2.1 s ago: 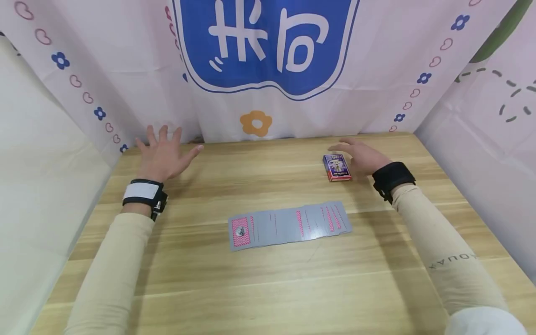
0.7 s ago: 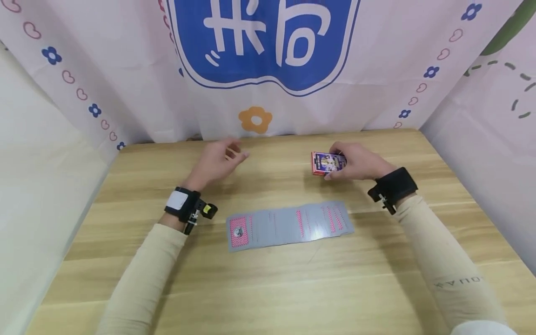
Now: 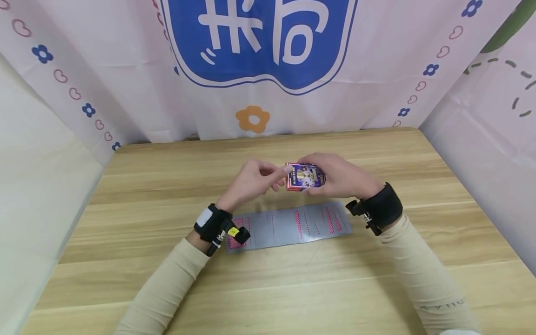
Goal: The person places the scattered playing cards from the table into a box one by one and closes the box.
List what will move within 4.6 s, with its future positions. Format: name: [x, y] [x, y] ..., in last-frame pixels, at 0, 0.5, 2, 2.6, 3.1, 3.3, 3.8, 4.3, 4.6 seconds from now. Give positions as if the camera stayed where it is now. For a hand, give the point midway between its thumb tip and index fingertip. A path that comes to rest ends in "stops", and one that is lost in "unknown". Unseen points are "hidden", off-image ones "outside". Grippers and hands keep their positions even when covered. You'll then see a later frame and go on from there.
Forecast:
left hand: [281, 174] [282, 179] [277, 173] [282, 172] [283, 177] [284, 175] [282, 176] [251, 197] [239, 223]
right hand: [294, 179] [285, 187] [283, 178] stops

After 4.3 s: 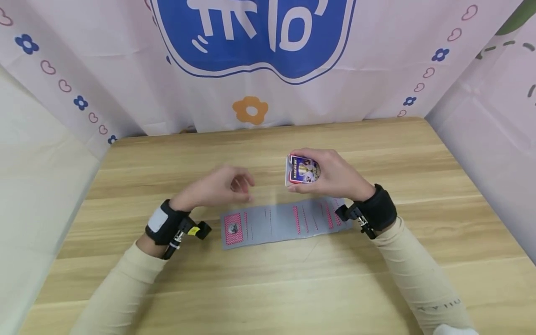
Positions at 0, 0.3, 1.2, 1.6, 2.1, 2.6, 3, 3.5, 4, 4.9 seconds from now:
purple and red card box: [305, 170] [303, 173] [302, 172] [302, 173] [302, 175] [300, 177] [297, 179] [297, 179] [299, 179] [295, 184]
pink-backed playing card: [234, 229] [234, 229] [232, 228] [233, 217] [246, 183] [259, 172] [265, 175] [278, 178] [280, 178] hidden
left hand: [247, 193] [236, 219] [230, 217] [227, 220] [242, 183] [256, 171] [261, 176] [265, 174] [260, 184] [263, 186]
right hand: [283, 173] [281, 175] [280, 175] [279, 176] [279, 178] [277, 181] [272, 184] [273, 183] [275, 182] [270, 187]

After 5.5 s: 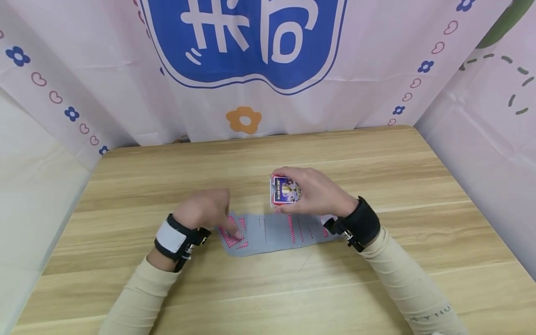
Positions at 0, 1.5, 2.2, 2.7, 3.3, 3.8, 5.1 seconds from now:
pink-backed playing card: [231, 233] [245, 189] [266, 189] [271, 184] [270, 191] hidden hidden
left hand: [223, 230] [240, 182] [258, 180] [245, 174] [258, 190] [257, 189] [232, 224]

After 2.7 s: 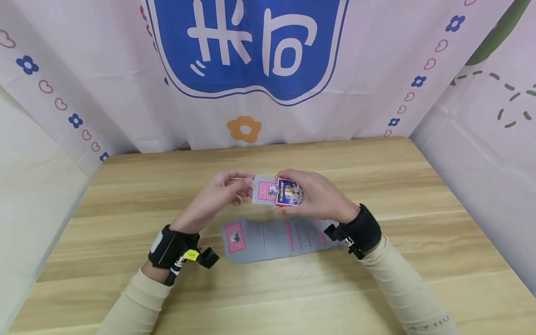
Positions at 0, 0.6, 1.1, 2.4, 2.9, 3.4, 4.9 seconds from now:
pink-backed playing card: [235, 237] [235, 237] [235, 237] [236, 233] [239, 195] [246, 193] [272, 196]
left hand: [246, 181] [258, 197] [258, 196] [232, 230] [234, 191] [242, 190] [255, 198]
right hand: [269, 195] [264, 202] [263, 202] [265, 201] [263, 203] [261, 204] [264, 200]

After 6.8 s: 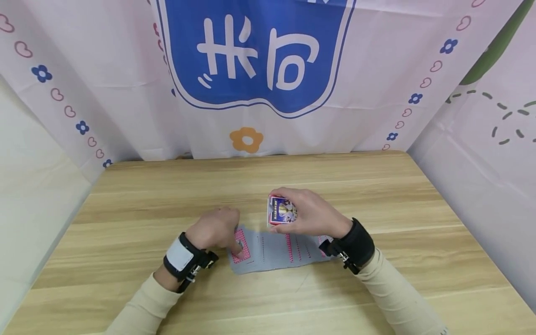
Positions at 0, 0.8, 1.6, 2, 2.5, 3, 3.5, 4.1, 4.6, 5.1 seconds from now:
pink-backed playing card: [240, 247] [245, 206] [270, 203] [274, 203] hidden hidden hidden hidden hidden hidden
pink-backed playing card: hidden [246, 249] [246, 249] [246, 249] [246, 249] [246, 249] [246, 249] [249, 225] [250, 203] [264, 202]
left hand: [230, 246] [239, 202] [262, 199] [253, 198] [260, 207] [237, 242] [238, 244] [245, 217] [245, 199] [256, 198]

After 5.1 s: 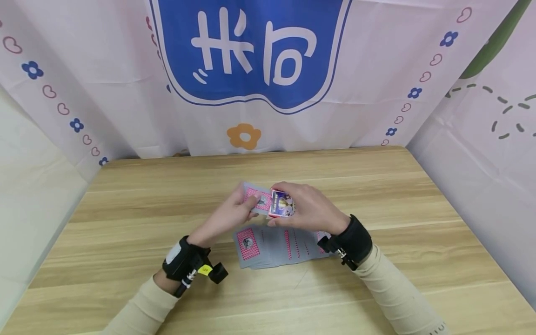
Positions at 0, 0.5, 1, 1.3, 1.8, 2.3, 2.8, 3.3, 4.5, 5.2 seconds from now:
pink-backed playing card: [248, 244] [248, 244] [248, 244] [248, 244] [250, 242] [249, 237] [243, 203] [250, 197] [266, 204] hidden
left hand: [253, 196] [245, 195] [256, 210] [250, 217] [242, 238] [241, 241] [238, 202] [244, 194] [260, 202] [258, 206]

